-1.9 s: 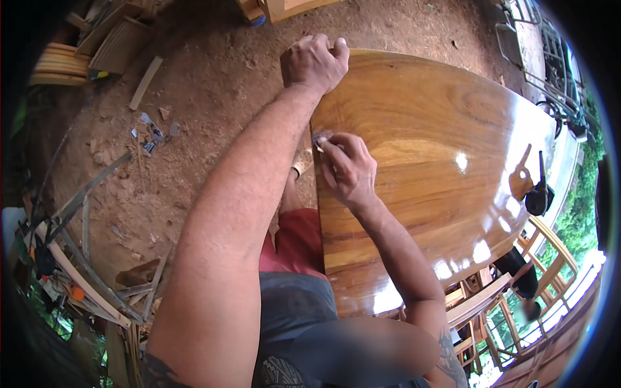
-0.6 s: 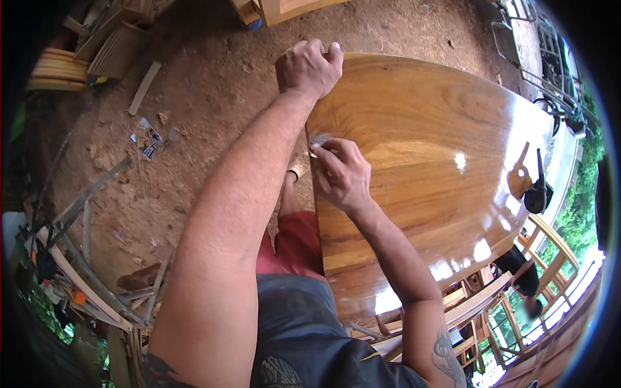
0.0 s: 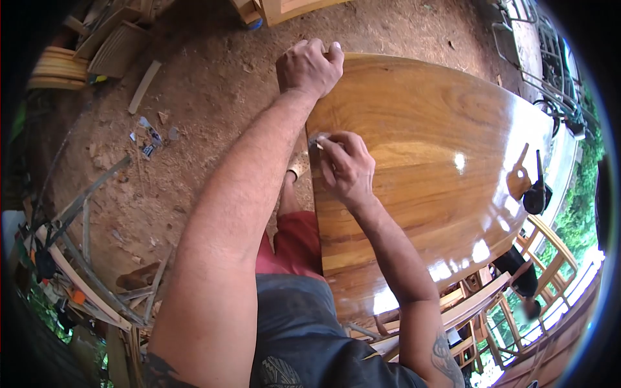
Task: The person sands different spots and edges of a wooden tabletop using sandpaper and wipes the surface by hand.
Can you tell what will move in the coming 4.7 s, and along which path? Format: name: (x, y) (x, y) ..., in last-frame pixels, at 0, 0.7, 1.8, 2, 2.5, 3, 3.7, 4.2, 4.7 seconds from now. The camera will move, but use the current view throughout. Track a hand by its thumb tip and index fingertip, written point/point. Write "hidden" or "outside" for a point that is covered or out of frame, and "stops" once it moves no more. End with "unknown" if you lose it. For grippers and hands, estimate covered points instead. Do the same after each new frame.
small folded piece of sandpaper: (319, 145) (314, 147) (326, 145) (332, 146) (335, 148) (337, 151) (330, 155) stops
right hand: (321, 155)/(319, 140) (319, 157)/(314, 143) (331, 159)/(328, 143) (337, 157)/(334, 141) (339, 159)/(338, 144) (339, 158)/(337, 142) (335, 165)/(333, 150) (340, 161)/(339, 147) (334, 162)/(334, 148)

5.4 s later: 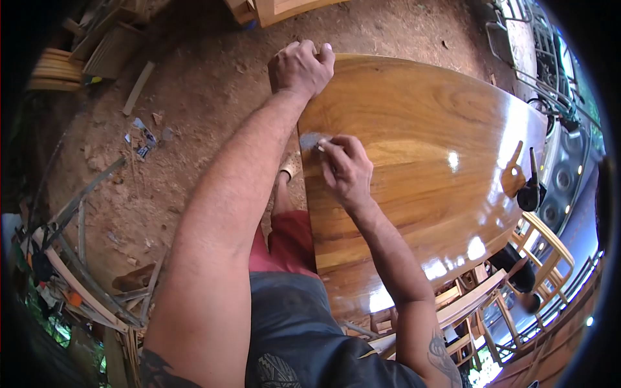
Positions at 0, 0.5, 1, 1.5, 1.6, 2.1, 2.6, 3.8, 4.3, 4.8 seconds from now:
small folded piece of sandpaper: (320, 147) (319, 144) (311, 147) (310, 145) (308, 153) (304, 152) (301, 153) (417, 140) stops
left hand: (327, 45)/(312, 56) (327, 45)/(312, 56) (328, 45)/(313, 56) (328, 46)/(312, 57) (327, 46)/(312, 58) (327, 45)/(311, 56) (327, 46)/(312, 57) (356, 214)/(371, 180) (337, 185)/(337, 139) (340, 140)/(297, 120)
right hand: (327, 157)/(325, 145) (324, 154)/(323, 143) (314, 158)/(314, 144) (315, 157)/(314, 141) (316, 160)/(312, 146) (310, 157)/(307, 145) (308, 160)/(303, 148) (411, 142)/(427, 131) stops

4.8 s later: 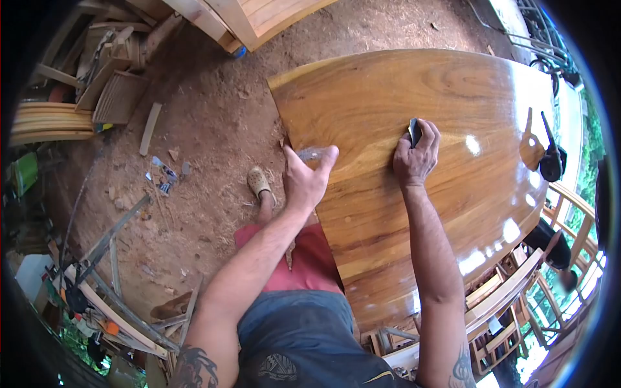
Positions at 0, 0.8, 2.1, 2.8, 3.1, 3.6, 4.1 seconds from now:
left hand: (333, 149)/(291, 137) (304, 151)/(299, 151) (322, 154)/(300, 145) (308, 151)/(298, 147) (303, 157)/(300, 147) (288, 139)/(284, 138) (347, 173)/(342, 127)

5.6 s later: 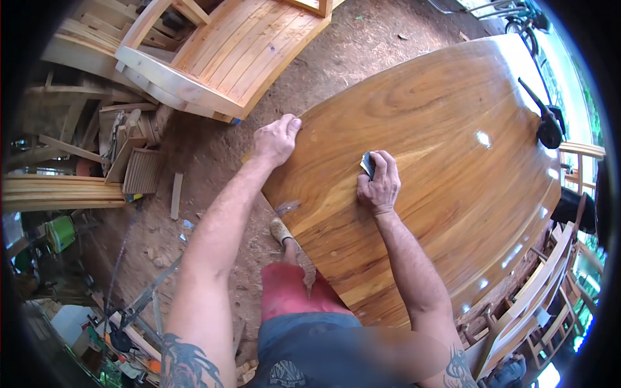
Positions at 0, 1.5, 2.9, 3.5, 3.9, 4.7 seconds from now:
small folded piece of sandpaper: (368, 165) (310, 135) (310, 141) (313, 133) (308, 137) (404, 137)
left hand: (299, 119)/(290, 122) (286, 124)/(276, 134) stops
right hand: (368, 172)/(374, 152) (316, 144)/(310, 129) (317, 144)/(311, 133) (320, 139)/(314, 129) (317, 142)/(311, 132) (401, 139)/(412, 122)

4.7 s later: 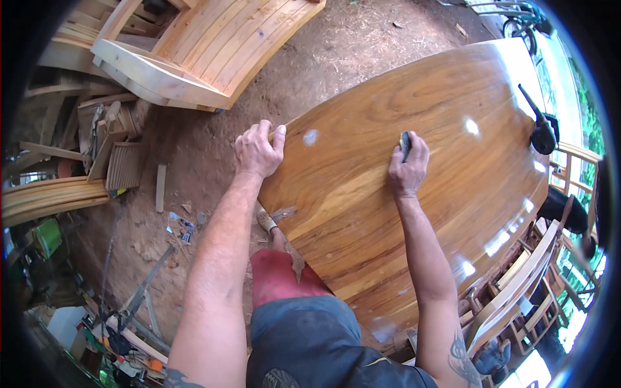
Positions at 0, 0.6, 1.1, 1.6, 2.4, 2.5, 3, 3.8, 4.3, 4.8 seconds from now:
left hand: (281, 127)/(270, 131) (329, 177)/(332, 137) (323, 137)/(293, 115) (318, 138)/(295, 113) (318, 132)/(299, 111) (312, 121)/(298, 113) (311, 121)/(299, 114) (339, 185)/(343, 140) (368, 132)/(375, 96) (440, 118)/(451, 96)

